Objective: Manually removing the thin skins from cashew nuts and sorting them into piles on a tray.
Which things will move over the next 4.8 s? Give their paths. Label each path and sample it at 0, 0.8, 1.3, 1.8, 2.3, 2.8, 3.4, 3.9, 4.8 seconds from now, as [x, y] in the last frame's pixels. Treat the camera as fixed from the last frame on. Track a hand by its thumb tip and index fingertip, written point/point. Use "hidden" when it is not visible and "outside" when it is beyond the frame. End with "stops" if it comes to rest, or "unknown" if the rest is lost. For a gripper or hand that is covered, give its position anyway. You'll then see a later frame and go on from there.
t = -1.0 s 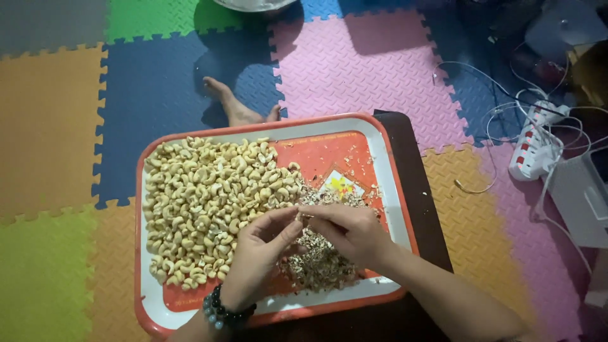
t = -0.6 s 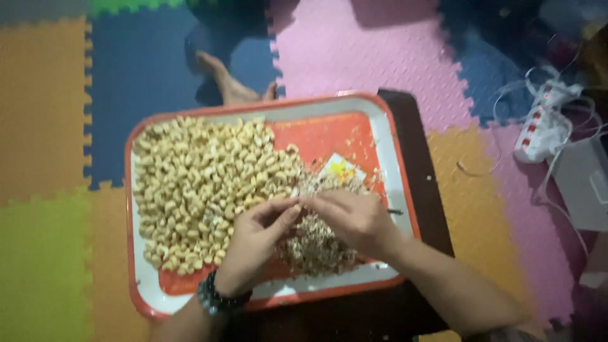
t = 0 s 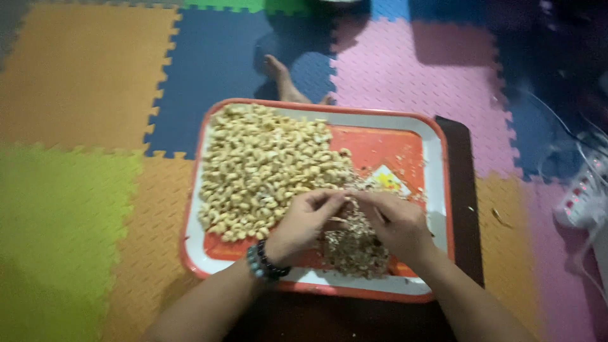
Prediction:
single cashew nut: [346, 198] [364, 216] [358, 212] [343, 195] [344, 195] [349, 196] [348, 194] hidden hidden
small thin peeling knife: [382, 215] [386, 206] [389, 204] [381, 206] [378, 211] [381, 208] [380, 201] [384, 201] [392, 196]
left hand: [340, 194]/[347, 195] [360, 218]/[358, 217] [359, 216]/[360, 209] [339, 196]/[341, 196] [347, 200]/[343, 200] [349, 204]/[344, 201] [347, 201]/[344, 197] [284, 172]/[287, 167] [251, 158]/[248, 144]
right hand: [364, 201]/[354, 190] [371, 197]/[360, 186] [365, 213]/[368, 183] [374, 194]/[364, 175] [359, 202]/[350, 188] [363, 205]/[355, 194] [362, 196]/[355, 185] [366, 196]/[357, 188] [374, 189]/[365, 181]

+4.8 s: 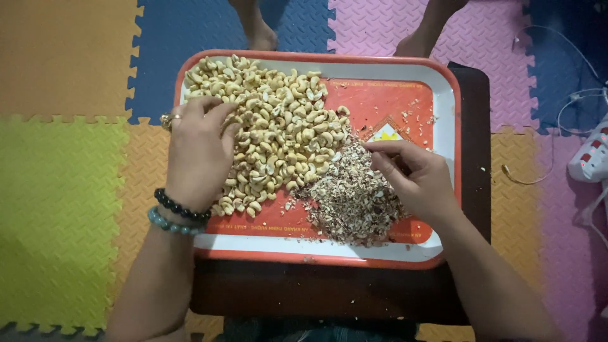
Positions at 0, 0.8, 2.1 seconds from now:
small thin peeling knife: [399, 163] [398, 158] [405, 151]
pile of pale cashews: [261, 130] [249, 127] [268, 138]
left hand: [238, 124]/[234, 108] [325, 177]/[351, 149] [268, 83]/[276, 80]
right hand: [378, 155]/[368, 147] [381, 153]/[374, 143] [386, 147]/[384, 131]

